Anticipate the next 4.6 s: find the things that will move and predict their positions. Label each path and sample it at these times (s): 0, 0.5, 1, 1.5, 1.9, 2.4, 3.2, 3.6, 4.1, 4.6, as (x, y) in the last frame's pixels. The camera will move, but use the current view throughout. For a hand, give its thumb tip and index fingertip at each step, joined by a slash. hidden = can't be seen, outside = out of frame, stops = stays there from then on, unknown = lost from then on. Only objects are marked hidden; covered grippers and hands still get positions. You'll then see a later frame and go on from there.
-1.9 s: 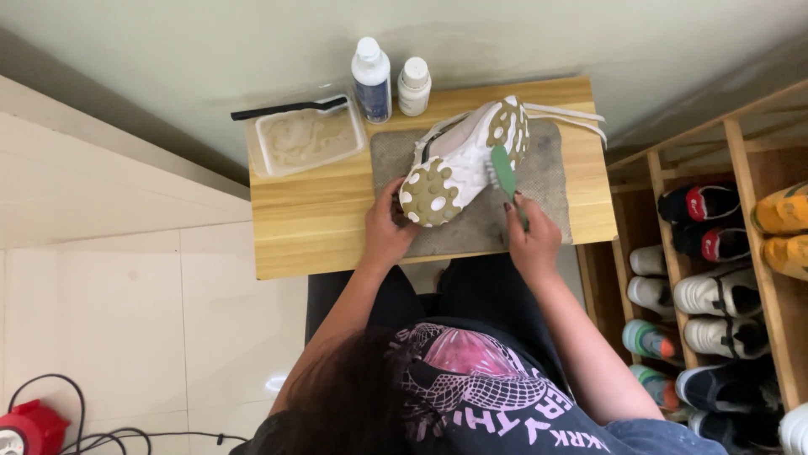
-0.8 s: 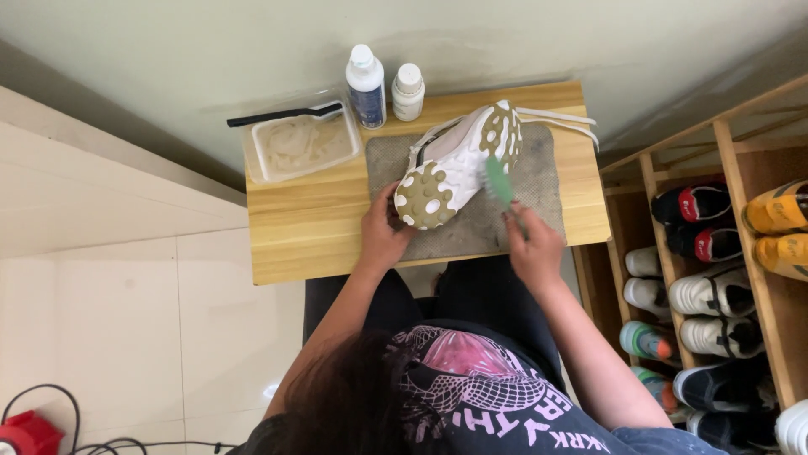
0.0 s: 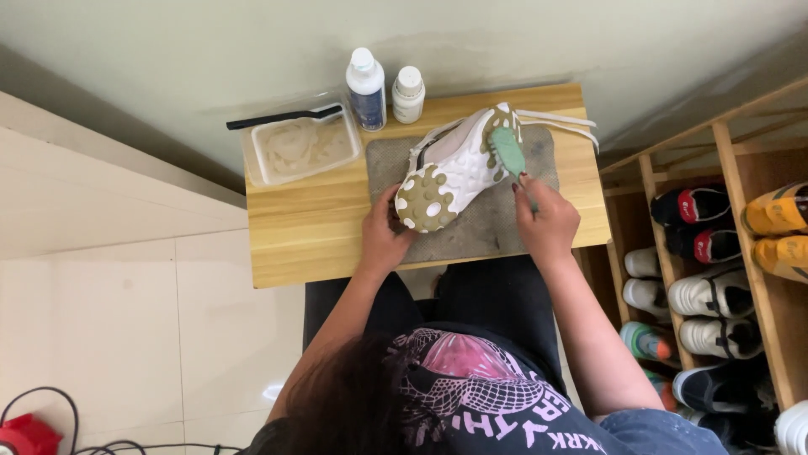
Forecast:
green scrub brush: (513, 162) (510, 161) (515, 161) (505, 163) (525, 157) (534, 166) (490, 197) (522, 180) stops
right hand: (517, 190)/(518, 186) (519, 185)/(522, 196) (524, 189)/(526, 196) (513, 196)/(512, 186) (525, 187)/(528, 178) (529, 194)/(531, 186) (496, 228)/(501, 237) (523, 210)/(528, 220) (525, 215)/(525, 208) (528, 211)/(528, 207)

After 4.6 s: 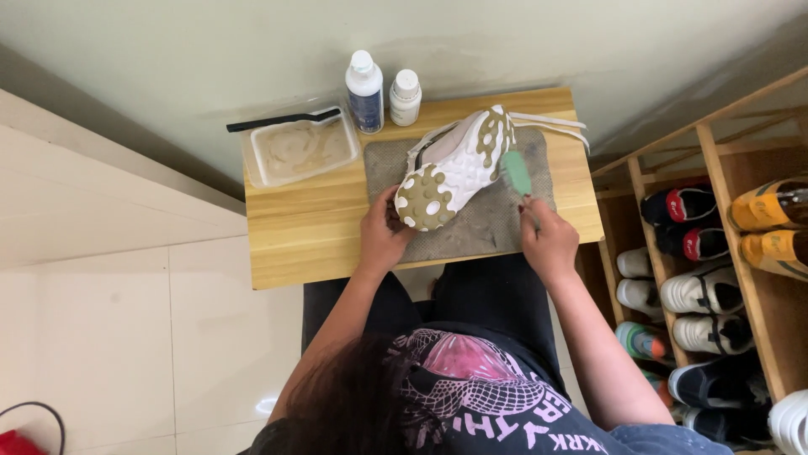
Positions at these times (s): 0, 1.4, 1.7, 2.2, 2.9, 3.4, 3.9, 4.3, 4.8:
green scrub brush: (520, 183) (479, 209) (492, 204) (475, 219) (509, 197) (495, 202) (485, 204) (495, 196) (490, 187)
right hand: (523, 212)/(523, 208) (488, 242)/(486, 234) (497, 235)/(498, 234) (481, 251)/(482, 252) (508, 230)/(510, 228) (501, 232)/(499, 227) (497, 237)/(497, 241) (501, 229)/(500, 223) (497, 217)/(494, 211)

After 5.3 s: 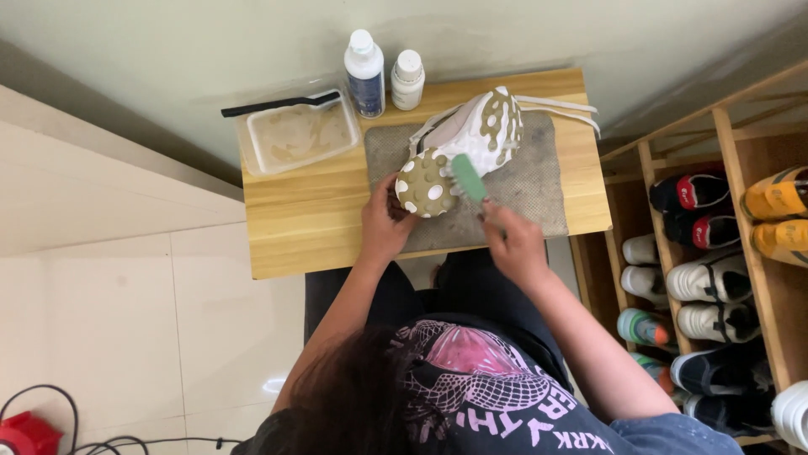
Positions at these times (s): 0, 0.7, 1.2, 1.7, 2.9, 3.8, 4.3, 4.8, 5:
green scrub brush: (473, 187) (494, 162) (471, 179) (455, 181) (488, 187) (482, 194) (477, 199) (501, 187) (500, 189)
right hand: (486, 219)/(484, 217) (501, 194)/(498, 185) (483, 215)/(481, 208) (474, 218)/(469, 203) (497, 220)/(497, 215) (491, 223)/(492, 212) (486, 228)/(485, 216) (503, 224)/(501, 211) (508, 218)/(507, 204)

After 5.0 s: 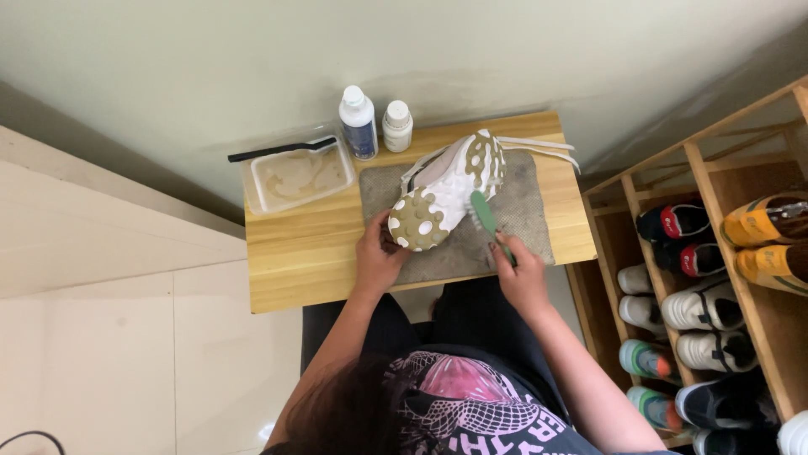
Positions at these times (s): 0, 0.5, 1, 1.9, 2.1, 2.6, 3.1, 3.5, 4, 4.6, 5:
green scrub brush: (487, 220) (471, 233) (477, 227) (463, 225) (483, 210) (481, 214) (472, 232) (493, 215) (468, 222) (469, 214) (481, 204)
right hand: (496, 247)/(494, 234) (478, 261)/(478, 248) (485, 254)/(484, 242) (474, 250)/(471, 236) (491, 236)/(489, 223) (490, 242)/(488, 230) (480, 258)/(480, 246) (498, 245)/(497, 233) (475, 252)/(474, 237) (475, 243)/(474, 230) (486, 231)/(488, 217)

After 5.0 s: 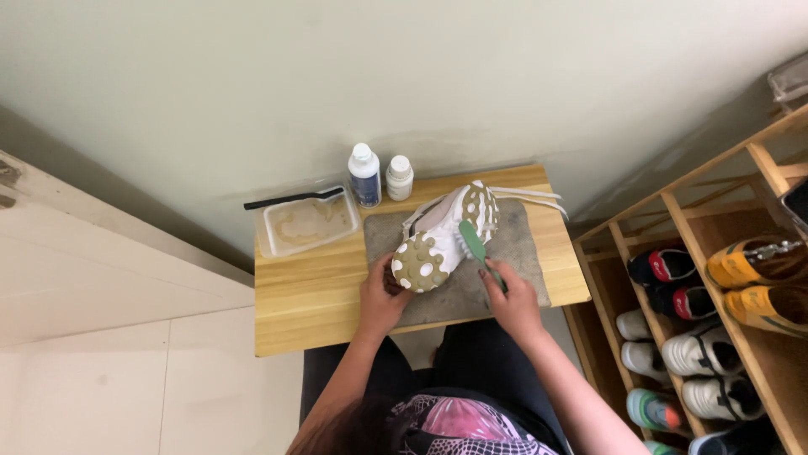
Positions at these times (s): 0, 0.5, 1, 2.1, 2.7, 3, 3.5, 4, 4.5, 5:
green scrub brush: (477, 249) (481, 256) (464, 267) (476, 258) (476, 263) (476, 268) (484, 255) (478, 268) (470, 278) (475, 278)
right hand: (484, 274)/(484, 261) (486, 282)/(486, 270) (471, 294)/(470, 279) (482, 284)/(482, 271) (483, 288)/(482, 276) (483, 293)/(482, 280) (491, 284)/(492, 271) (484, 293)/(483, 281) (477, 301)/(476, 287) (484, 302)/(482, 290)

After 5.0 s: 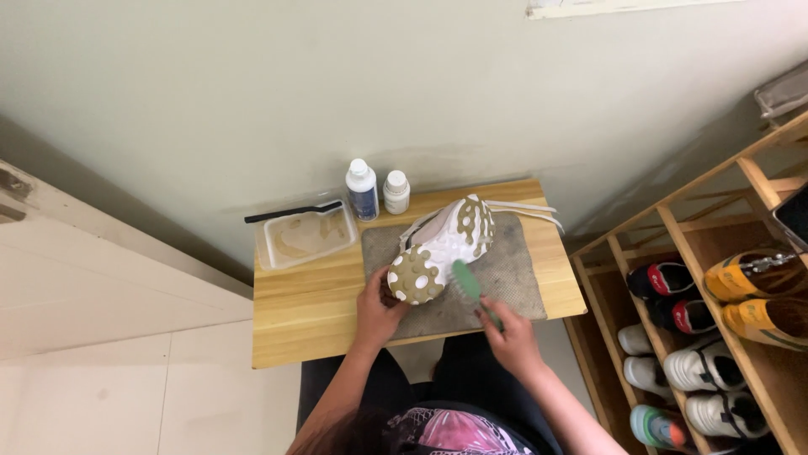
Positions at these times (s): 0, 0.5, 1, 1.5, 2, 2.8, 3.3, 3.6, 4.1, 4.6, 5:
green scrub brush: (471, 288) (479, 281) (482, 283) (482, 289) (461, 271) (454, 267) (442, 274) (451, 277) (444, 290) (455, 287) (460, 284)
right hand: (480, 312)/(478, 301) (488, 310)/(488, 295) (491, 313)/(491, 299) (491, 316)/(490, 304) (472, 304)/(471, 288) (466, 297)/(463, 282) (458, 303)/(454, 289) (465, 304)/(462, 289) (457, 320)/(455, 301) (468, 318)/(466, 301) (473, 314)/(469, 296)

